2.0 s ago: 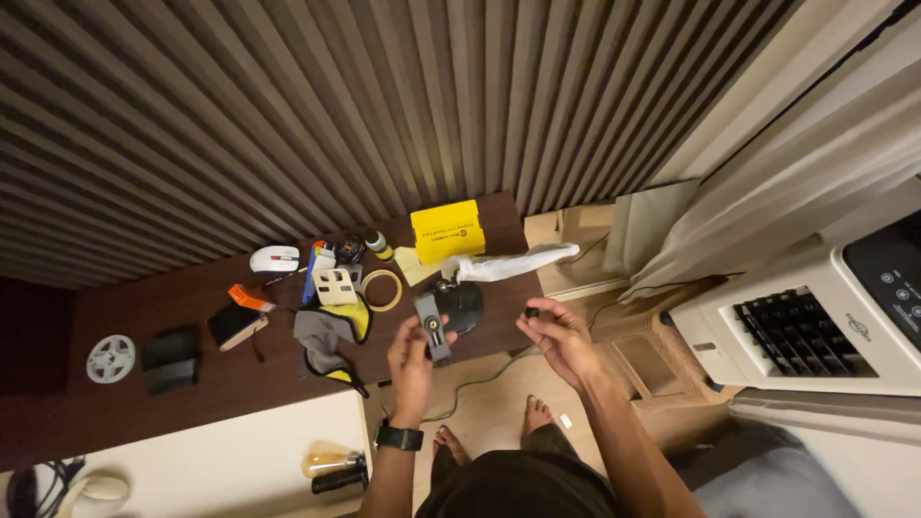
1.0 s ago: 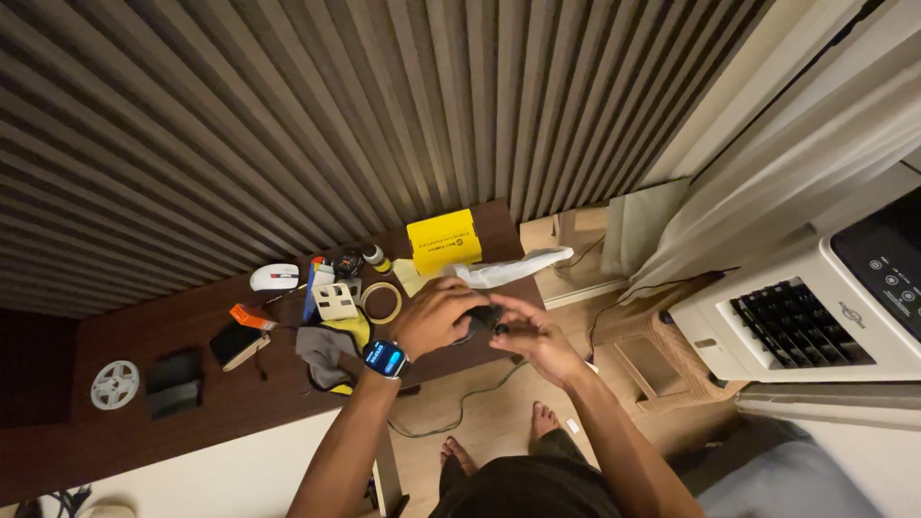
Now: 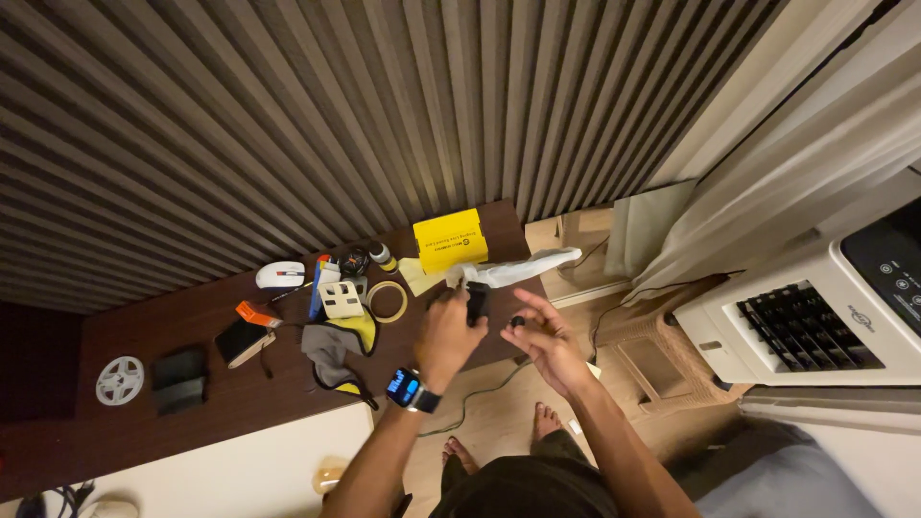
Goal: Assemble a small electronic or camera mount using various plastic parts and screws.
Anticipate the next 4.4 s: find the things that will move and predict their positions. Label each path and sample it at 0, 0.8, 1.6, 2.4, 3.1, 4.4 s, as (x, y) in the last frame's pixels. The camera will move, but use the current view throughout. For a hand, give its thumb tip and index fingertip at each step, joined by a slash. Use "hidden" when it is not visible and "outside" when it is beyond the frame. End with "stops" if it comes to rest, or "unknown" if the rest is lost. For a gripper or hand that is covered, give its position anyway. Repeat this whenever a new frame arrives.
left hand: (485, 319)/(469, 300) (484, 299)/(477, 308) (469, 303)/(462, 304) (466, 306)/(466, 308) (469, 308)/(469, 310) (494, 298)/(463, 285)
right hand: (520, 332)/(519, 292) (494, 340)/(483, 302) (495, 341)/(487, 301) (495, 342)/(487, 302) (500, 345)/(490, 304) (505, 322)/(492, 288)

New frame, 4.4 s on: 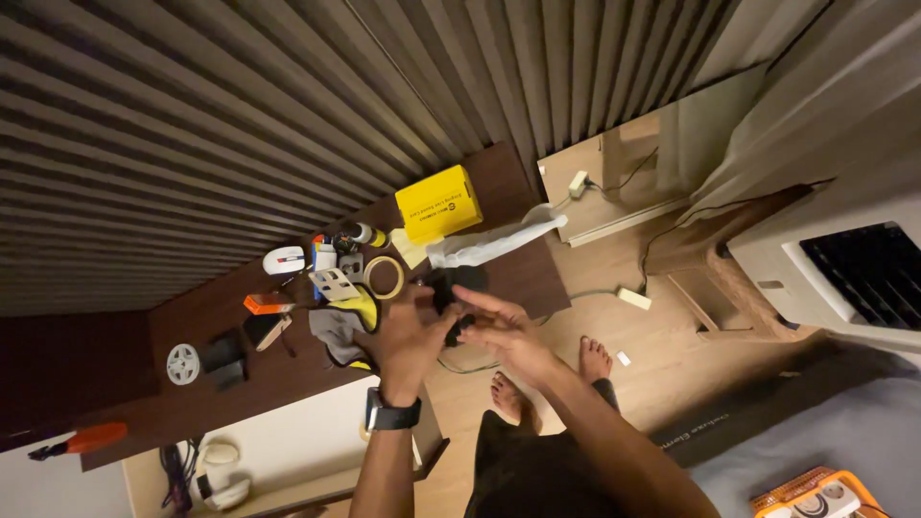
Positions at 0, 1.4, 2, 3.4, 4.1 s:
black phone clamp bracket: (449, 308) (411, 335) (424, 328) (443, 348) (437, 346)
left hand: (457, 305)/(426, 290) (399, 338)/(405, 320) (414, 340)/(418, 317) (440, 362)/(443, 321) (442, 362)/(432, 319)
right hand: (470, 332)/(458, 290) (477, 330)/(445, 295) (473, 343)/(447, 309) (493, 345)/(481, 319) (473, 352)/(469, 326)

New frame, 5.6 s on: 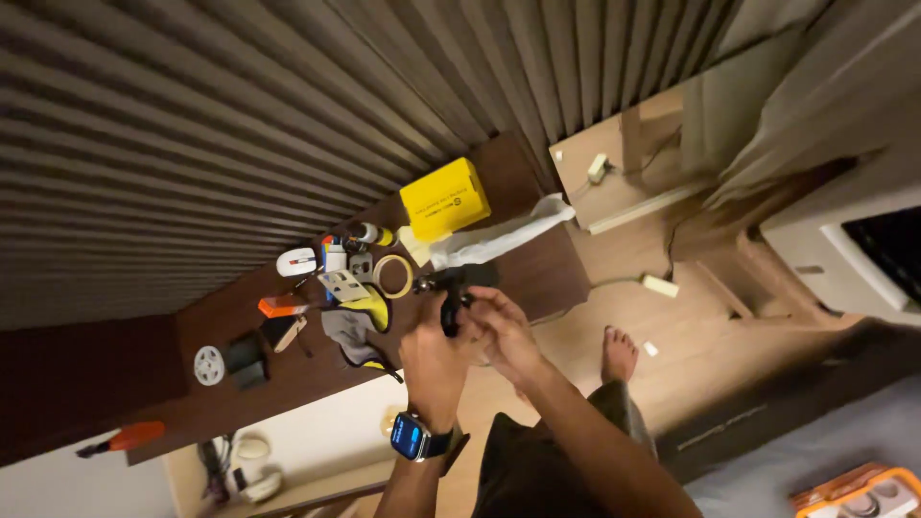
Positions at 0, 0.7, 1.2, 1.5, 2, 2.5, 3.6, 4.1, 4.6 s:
black phone clamp bracket: (450, 309) (455, 292) (440, 286) (437, 286) (435, 290) (455, 284) (453, 298) (466, 300) (467, 303)
small black thumb screw: (466, 299) (451, 297) (450, 299) (447, 298) (440, 304) (435, 300) (449, 297) stops
left hand: (467, 318)/(446, 291) (467, 304)/(444, 281) (450, 309)/(433, 286) (450, 307)/(432, 290) (448, 308)/(429, 294) (462, 301)/(447, 279) (457, 332)/(460, 275) (460, 311)/(484, 279) (465, 313)/(479, 283)
right hand: (481, 306)/(475, 292) (464, 308)/(459, 292) (461, 310)/(457, 293) (458, 309)/(456, 293) (449, 315)/(448, 300) (441, 312)/(446, 298) (452, 308)/(454, 290) stops

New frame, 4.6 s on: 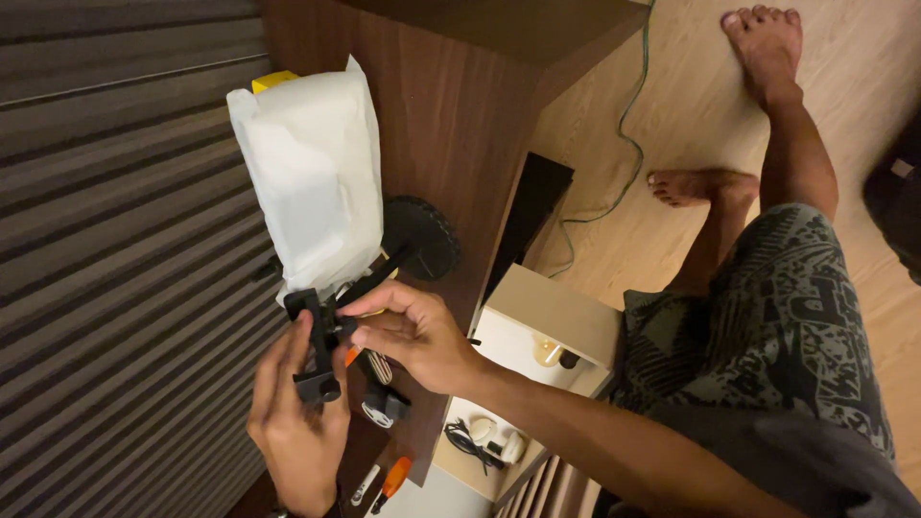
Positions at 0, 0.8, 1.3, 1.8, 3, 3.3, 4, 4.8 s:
black phone clamp bracket: (315, 347) (313, 353) (317, 354) (323, 349) (281, 449) (296, 456) (261, 461) (256, 467)
small black thumb screw: (345, 327) (344, 333) (348, 329) (351, 331) (379, 340) (348, 359) (200, 490) (229, 456)
left hand: (338, 351)/(303, 315) (335, 357)/(299, 323) (334, 357)/(305, 323) (344, 355)/(309, 316) (275, 508)/(276, 437) (275, 480)/(285, 427) (262, 477)/(254, 442) (243, 479)/(237, 425)
right hand: (359, 334)/(351, 314) (359, 340)/(349, 319) (363, 339)/(355, 317) (365, 341)/(357, 320) (397, 340)/(374, 324) (364, 366)/(342, 344) (211, 500)/(192, 482) (236, 474)/(222, 443)

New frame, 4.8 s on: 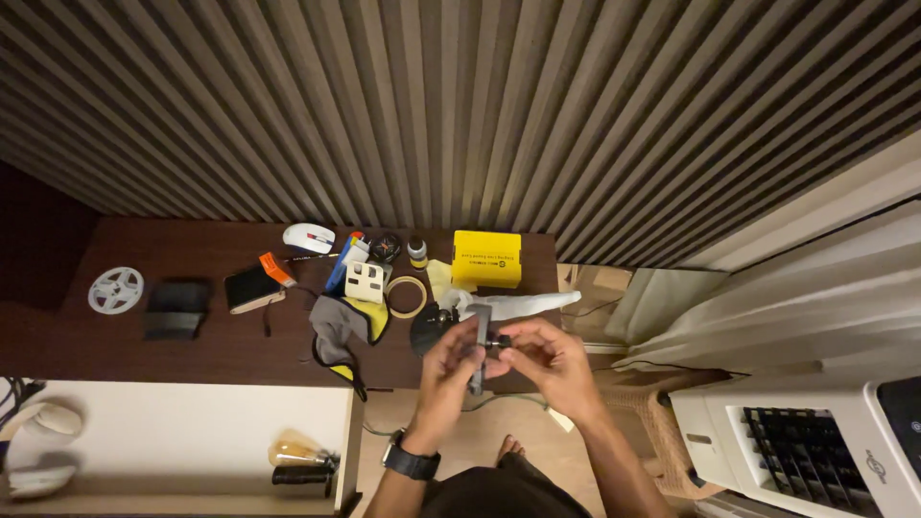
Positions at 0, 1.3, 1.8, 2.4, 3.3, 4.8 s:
black phone clamp bracket: (479, 348) (433, 331) (484, 319) (489, 341) (474, 350) (481, 340)
small black thumb screw: (501, 341) (506, 329) (493, 344) (521, 340) hidden (528, 349)
left hand: (480, 348)/(481, 319) (452, 337)/(449, 333) (485, 336)/(481, 318) (499, 352)/(487, 328) (456, 350)/(461, 338) (468, 343)/(468, 332)
right hand: (507, 356)/(504, 334) (510, 337)/(505, 326) (505, 344)/(499, 336) (505, 341)/(498, 337) (504, 360)/(499, 365) (503, 338)/(500, 343)

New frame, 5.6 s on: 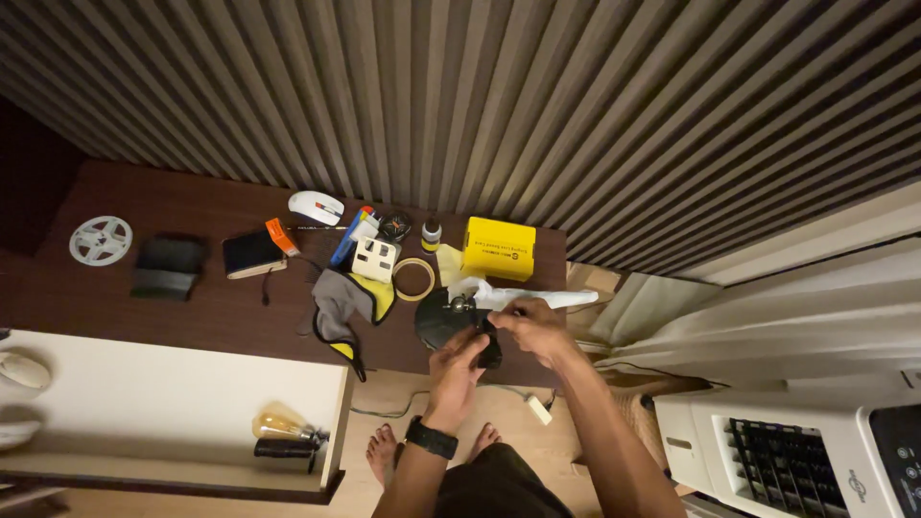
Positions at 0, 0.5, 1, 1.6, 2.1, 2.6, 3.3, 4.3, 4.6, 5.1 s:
small black thumb screw: (518, 312) hidden hidden (528, 321) (505, 309) (513, 320) (522, 332) (500, 304) (495, 311) (492, 311)
left hand: (482, 341)/(480, 325) (485, 336)/(483, 326) (484, 330)/(482, 330) (488, 324)/(492, 328) (494, 323)/(498, 327) (493, 323)/(496, 327) (487, 348)/(481, 334) (488, 330)/(486, 324) stops
right hand: (491, 317)/(500, 323) (488, 319)/(500, 323) (490, 321)/(498, 321) (528, 309)/(512, 321) (509, 320)/(504, 305) (504, 322)/(501, 319) (500, 334)/(499, 338) (505, 315)/(493, 296) (500, 321)/(488, 306) (500, 318)/(489, 305)

